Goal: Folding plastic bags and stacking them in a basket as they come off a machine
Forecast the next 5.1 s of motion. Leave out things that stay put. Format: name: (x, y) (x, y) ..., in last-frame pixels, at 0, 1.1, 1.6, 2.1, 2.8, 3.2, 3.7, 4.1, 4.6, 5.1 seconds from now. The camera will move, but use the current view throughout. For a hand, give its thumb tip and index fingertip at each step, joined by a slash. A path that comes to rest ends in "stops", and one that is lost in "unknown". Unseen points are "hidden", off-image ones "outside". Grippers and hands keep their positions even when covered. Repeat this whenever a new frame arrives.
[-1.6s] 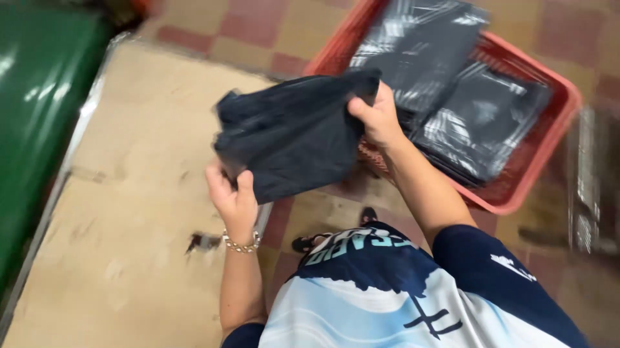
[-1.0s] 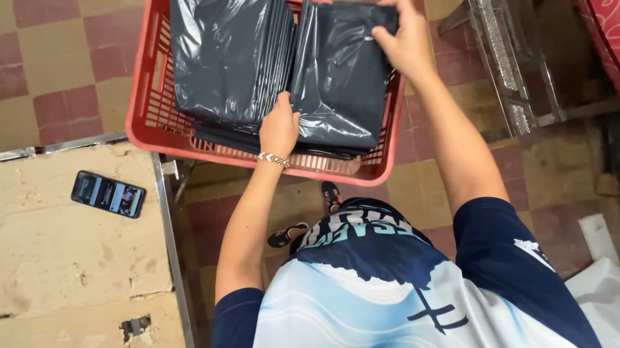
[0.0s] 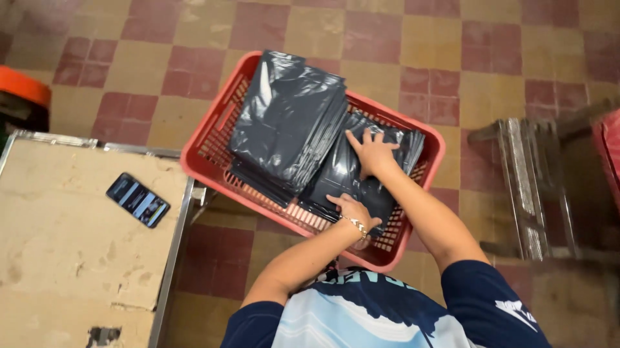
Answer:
black plastic bag: (360, 174) (343, 186) stops
left hand: (378, 220)/(351, 212) (224, 320)/(219, 323) outside outside outside outside outside outside outside outside
right hand: (365, 181)/(348, 133) (255, 172)/(249, 134) (129, 308)/(103, 298) (79, 320)/(68, 290) (88, 315)/(71, 290) (86, 313)/(70, 289) (83, 312)/(69, 288) (83, 312)/(70, 287) (81, 311)/(70, 286) (89, 308)/(72, 285)

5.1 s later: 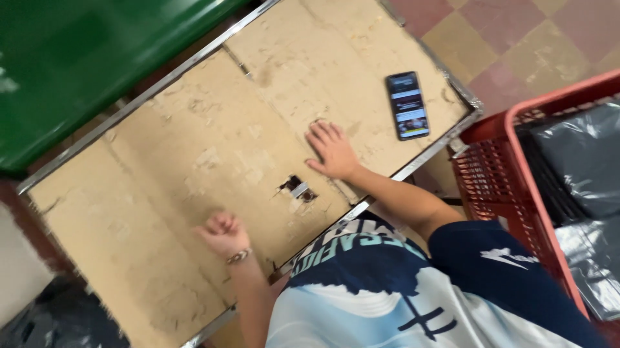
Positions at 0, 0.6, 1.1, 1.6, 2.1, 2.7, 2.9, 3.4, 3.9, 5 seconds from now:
black plastic bag: hidden hidden hidden (101, 33) (121, 101) (199, 210) (168, 156) (178, 141) (183, 150) (215, 155)
left hand: (197, 226)/(217, 233) (202, 213)/(229, 226) (168, 135)/(189, 137) (135, 111)/(153, 99) (189, 204)/(185, 205) (72, 206)/(83, 218) outside (180, 261)/(176, 275) (176, 284)/(173, 287) (208, 139)/(183, 123)
right hand: (304, 161)/(305, 132) (301, 166)/(302, 137) (302, 167)/(301, 138) (305, 165)/(303, 138) (300, 133)/(302, 96) (368, 184)/(361, 164) (292, 82)/(285, 66) (320, 136)/(322, 114) (334, 143)/(335, 111) (229, 148)/(215, 125)

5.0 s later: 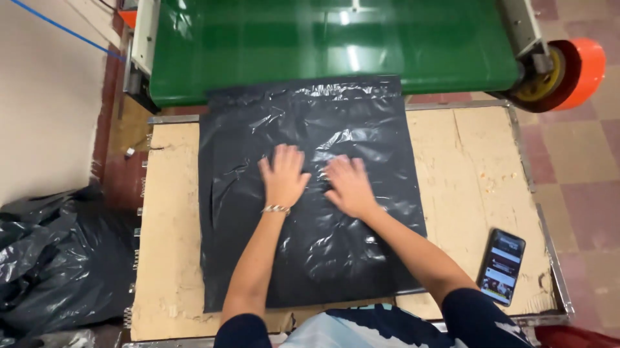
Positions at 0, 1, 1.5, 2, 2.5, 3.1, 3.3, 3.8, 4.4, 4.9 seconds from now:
black plastic bag: (310, 193) (310, 202) (311, 214) (311, 217) (306, 203) (308, 238) (309, 239) (311, 237) (314, 233) (315, 236)
left hand: (310, 175)/(302, 152) (261, 161)/(248, 140) (192, 186)/(184, 166) (269, 169)/(260, 147) (201, 151)/(209, 146) (218, 272)/(216, 283) (219, 274)/(218, 278) (298, 268)/(279, 238) (303, 230)/(286, 199) (258, 278)/(255, 274)
right hand: (322, 193)/(324, 168) (393, 134)/(397, 127) (400, 168)/(397, 161) (369, 158)/(373, 133) (417, 137)/(414, 134) (419, 255)/(420, 255) (417, 261)/(418, 258) (336, 272)/(345, 232) (335, 219)/(351, 186) (298, 288)/(295, 248)

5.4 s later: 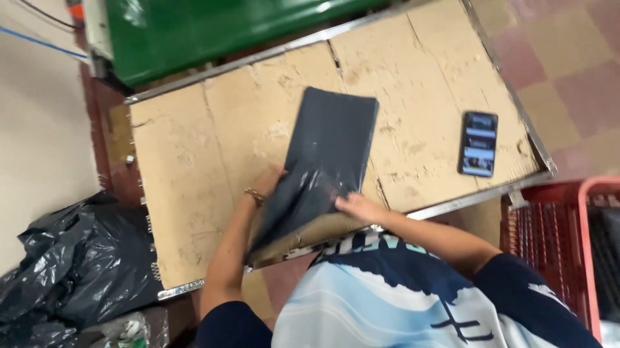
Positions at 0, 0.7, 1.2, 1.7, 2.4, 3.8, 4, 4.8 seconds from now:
black plastic bag: (320, 169) (323, 160) (324, 169) (326, 171) (343, 185) outside outside outside
left hand: (288, 174)/(284, 172) (286, 165)/(276, 171) (292, 125)/(290, 122) (297, 126)/(286, 123) (296, 181)/(293, 184) outside outside outside
right hand: (334, 201)/(348, 216) (357, 145)/(366, 139) (352, 128)/(354, 125) (327, 131)/(333, 104) (388, 156)/(400, 154) unknown

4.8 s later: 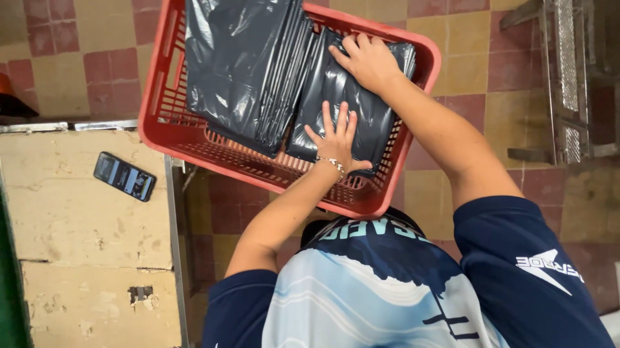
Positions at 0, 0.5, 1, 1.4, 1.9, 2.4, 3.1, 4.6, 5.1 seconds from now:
black plastic bag: (351, 104) (350, 104) (366, 87) (366, 87) (366, 87) (366, 87) (366, 87) hidden hidden
left hand: (374, 167)/(354, 113) (371, 163)/(352, 113) (255, 141)/(242, 137) (252, 107)/(225, 116) (243, 101)/(237, 120) (251, 214)/(223, 203) (195, 324)/(183, 317) outside outside
right hand: (350, 59)/(331, 45) (343, 56)/(329, 44) (263, 126)/(240, 106) (276, 124)/(248, 101) (278, 132)/(276, 115) (252, 150)/(249, 146) (143, 305)/(133, 301) (119, 278)/(102, 264) (103, 282)/(83, 266)

